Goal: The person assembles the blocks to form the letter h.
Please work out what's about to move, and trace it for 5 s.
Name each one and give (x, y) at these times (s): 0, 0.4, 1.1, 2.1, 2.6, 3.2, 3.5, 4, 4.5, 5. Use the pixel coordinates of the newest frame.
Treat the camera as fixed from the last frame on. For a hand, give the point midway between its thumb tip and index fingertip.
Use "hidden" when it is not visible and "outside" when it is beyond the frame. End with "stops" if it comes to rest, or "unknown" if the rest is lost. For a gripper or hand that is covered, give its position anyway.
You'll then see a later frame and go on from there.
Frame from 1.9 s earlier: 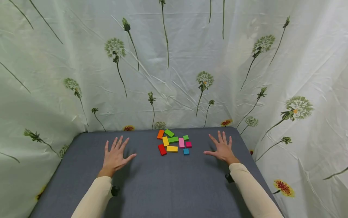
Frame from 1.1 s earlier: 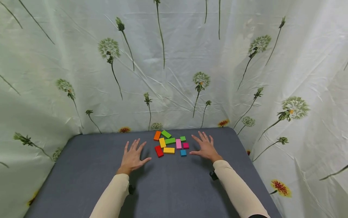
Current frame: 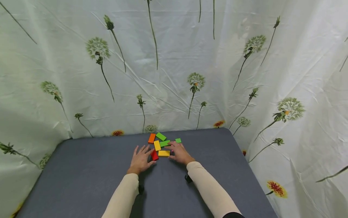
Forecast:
red rectangular block: (154, 155) (154, 155) (155, 155) (139, 169) (127, 189) (123, 199) stops
left hand: (153, 157) (153, 158) (153, 158) (137, 174) (124, 193) (120, 202) (119, 203) (120, 205) (121, 204) (122, 202)

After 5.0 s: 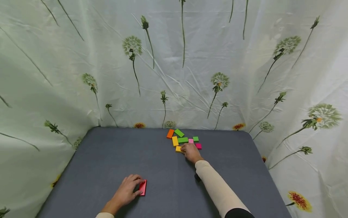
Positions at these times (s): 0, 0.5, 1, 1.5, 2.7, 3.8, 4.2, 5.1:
yellow rectangular block: (179, 149) (180, 149) (179, 150) (179, 152) (156, 164) (146, 171) stops
right hand: (181, 153) (176, 149) (174, 152) (176, 153) (154, 166) (143, 173) stops

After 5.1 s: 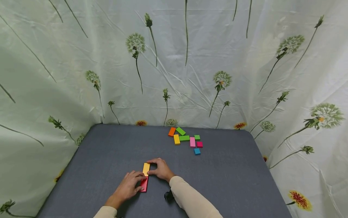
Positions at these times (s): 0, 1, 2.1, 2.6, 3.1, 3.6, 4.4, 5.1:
yellow rectangular block: (177, 139) (177, 139) (177, 139) (176, 139) (176, 140) (166, 143) (152, 152) (148, 157)
right hand: (144, 169) (147, 167) (175, 140) (174, 140) (173, 141) (163, 145) (149, 154) (145, 158)

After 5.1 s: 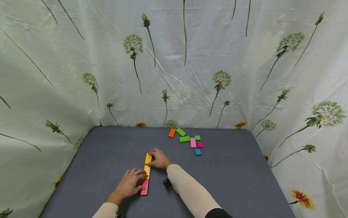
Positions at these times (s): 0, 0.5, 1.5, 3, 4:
right hand: (145, 160) (145, 159) (145, 159) (180, 140) (180, 141)

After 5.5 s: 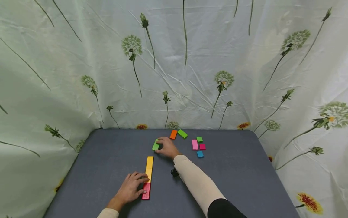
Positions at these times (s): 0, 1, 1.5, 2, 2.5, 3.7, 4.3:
green rectangular block: (156, 145) (151, 150) stops
right hand: (153, 148) (148, 152) (149, 152) (148, 151) (156, 148) (192, 146) (192, 145)

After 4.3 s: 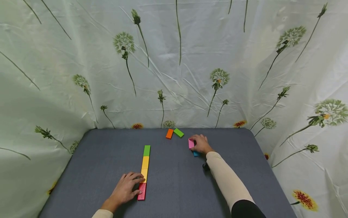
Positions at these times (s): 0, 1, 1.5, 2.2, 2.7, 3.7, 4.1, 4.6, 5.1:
light pink rectangular block: (191, 144) (185, 160) (178, 176) (177, 186) (177, 188) stops
right hand: (188, 144) (181, 161) (175, 178) (173, 189) (172, 191) (173, 183) (177, 155) (176, 137) (177, 136)

